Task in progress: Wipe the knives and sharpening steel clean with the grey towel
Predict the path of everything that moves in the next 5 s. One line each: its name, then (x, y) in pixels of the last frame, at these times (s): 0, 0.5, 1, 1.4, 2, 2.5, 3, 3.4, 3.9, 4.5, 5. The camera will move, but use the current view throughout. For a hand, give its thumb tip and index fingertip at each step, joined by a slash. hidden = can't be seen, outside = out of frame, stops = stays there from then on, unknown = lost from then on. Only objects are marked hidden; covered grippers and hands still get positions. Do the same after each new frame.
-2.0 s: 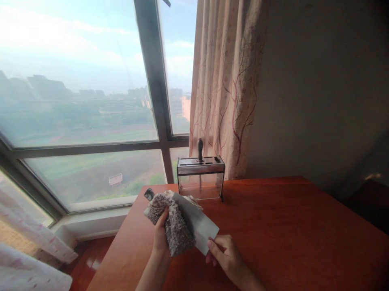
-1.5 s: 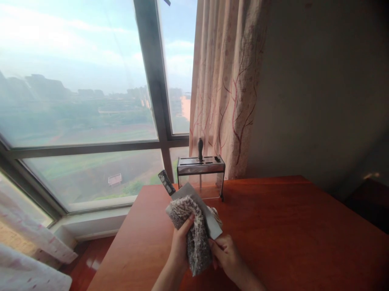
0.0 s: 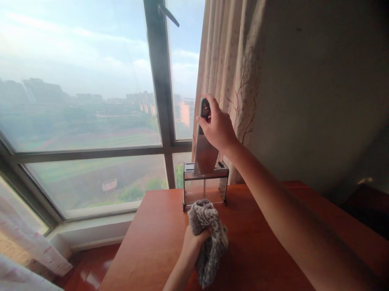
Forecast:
grey fluffy towel: (210, 237) (208, 237) (206, 237) (206, 238) (207, 237) (211, 238) (213, 244) (213, 243) (212, 238) (209, 247) (211, 243)
cleaver with black handle: (206, 144) (198, 143) (194, 155) (194, 181) stops
left hand: (213, 227)/(209, 219) (207, 222)/(206, 218) (205, 221)/(204, 217) (203, 220)/(204, 216) (202, 221)/(206, 218) (204, 223)/(214, 226) (205, 231)/(214, 229) (202, 228)/(212, 225) (201, 225)/(211, 223) (193, 219)/(210, 219) (200, 230)/(207, 222)
right hand: (200, 117)/(202, 95) (188, 119)/(189, 100) (184, 133)/(186, 116) (187, 159)/(190, 143) (205, 182)/(201, 170) (226, 212)/(223, 206) (212, 216)/(206, 207) (214, 209)/(213, 208) (221, 201)/(215, 201) (202, 217)/(198, 202) (204, 209)/(193, 202)

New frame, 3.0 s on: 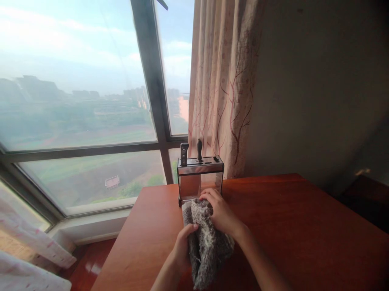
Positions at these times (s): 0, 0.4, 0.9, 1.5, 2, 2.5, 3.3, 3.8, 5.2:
grey fluffy towel: (206, 238) (206, 238) (205, 233) (202, 242) (204, 237) (205, 228) (204, 228) (204, 228) (165, 214)
sharpening steel with black handle: (199, 165) (199, 165) (199, 165) (199, 165) (199, 165) (199, 165) (199, 149) (202, 128) (177, 222)
left hand: (199, 226)/(208, 224) (196, 223)/(206, 220) (195, 221)/(205, 218) (186, 214)/(205, 214) (193, 225)/(202, 217) (191, 222)/(201, 215) (192, 221)/(202, 217) (193, 222)/(202, 219) (162, 210)/(161, 200)
right hand: (205, 212)/(199, 202) (207, 204)/(205, 203) (214, 196)/(208, 196) (195, 213)/(190, 198) (196, 205)/(186, 198) (211, 160)/(207, 156) (200, 128)/(199, 120) (204, 96)/(205, 86) (201, 233)/(193, 230)

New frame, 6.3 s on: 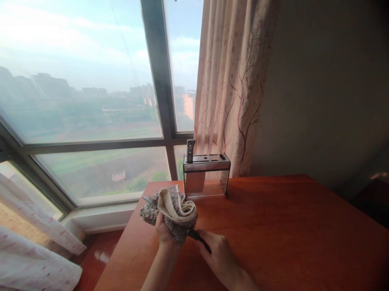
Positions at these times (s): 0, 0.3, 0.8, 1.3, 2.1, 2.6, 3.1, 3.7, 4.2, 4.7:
grey fluffy towel: (172, 213) (173, 213) (172, 212) (158, 210) (177, 204) (176, 204) (171, 203) (169, 202) (170, 202) (176, 204)
sharpening steel with black handle: (181, 226) (181, 226) (179, 225) (178, 227) (189, 208) (189, 208) (186, 209) (187, 209) (188, 209) (186, 213)
left hand: (168, 205)/(176, 197) (171, 207)/(176, 198) (169, 206)/(175, 196) (154, 205)/(158, 194) (148, 210)/(162, 193) (159, 208)/(161, 197) (153, 205)/(157, 195) (153, 204)/(156, 193) (160, 210)/(161, 198) (169, 209)/(173, 207)
right hand: (198, 242)/(191, 236) (200, 232)/(196, 244) (197, 236)/(193, 245) (199, 242)/(193, 240) (209, 222)/(206, 233) (211, 222)/(207, 234) (209, 222)/(208, 235) (210, 222)/(207, 233) (211, 222)/(208, 234) (206, 228)/(204, 240)

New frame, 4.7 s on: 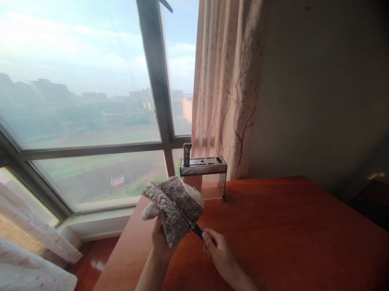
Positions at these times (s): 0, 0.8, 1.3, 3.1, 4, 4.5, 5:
grey fluffy towel: (173, 209) (175, 210) hidden (165, 211) (172, 212) (157, 212) hidden
sharpening steel with black handle: (183, 217) (186, 217) (187, 219) (175, 225) (181, 226) (177, 229) (176, 229)
left hand: (166, 214)/(170, 211) (184, 215)/(182, 211) unknown
right hand: (203, 232)/(201, 244) (205, 237)/(201, 226) (208, 225)/(204, 242) (191, 248)/(185, 241) (196, 239)/(195, 252) (196, 250)/(193, 241) (203, 236)/(204, 244)

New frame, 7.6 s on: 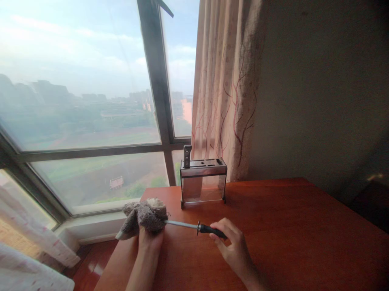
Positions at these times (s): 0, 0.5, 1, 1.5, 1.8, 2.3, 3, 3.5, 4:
grey fluffy towel: (145, 217) (175, 213) (157, 211) (178, 211) (176, 208) (183, 214) (192, 217) (177, 215) (195, 217)
sharpening steel with black handle: (187, 226) (184, 224) (181, 224) (185, 223) (189, 217) (197, 213) (193, 218) (180, 215) (195, 218)
left hand: (144, 207)/(147, 201) (181, 209)/(183, 209) (159, 204)/(162, 208) (178, 209)/(181, 208) (172, 211)/(172, 207) (174, 216)/(181, 211) (197, 222)/(199, 218) (185, 215)/(187, 209) (204, 223)/(196, 213)
right hand: (213, 236)/(210, 230) (204, 243)/(202, 237) (210, 239)/(199, 232) (205, 244)/(200, 235) (217, 224)/(207, 233) (214, 230)/(209, 223) (210, 236)/(205, 227) (198, 247)/(203, 223) (206, 234)/(203, 215)

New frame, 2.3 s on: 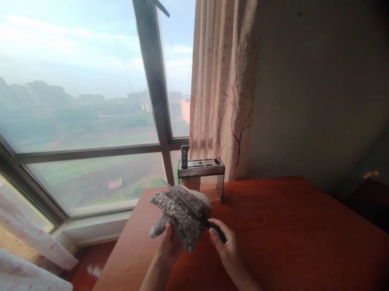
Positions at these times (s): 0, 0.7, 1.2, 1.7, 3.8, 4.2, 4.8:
grey fluffy towel: (181, 214) (190, 217) (175, 215) (193, 218) hidden hidden (237, 210)
sharpening steel with black handle: (194, 213) (191, 218) (178, 215) (193, 218) (230, 208) (233, 214) (230, 216)
left hand: (172, 216)/(179, 212) (195, 222)/(197, 218) (183, 215)/(185, 210) (202, 223)/(194, 213) (212, 228)/(209, 244) (217, 236)/(218, 245) (218, 237)/(215, 247)
right hand: (212, 230)/(207, 223) (208, 236)/(203, 227) (196, 248)/(201, 223) (204, 234)/(200, 215) unknown

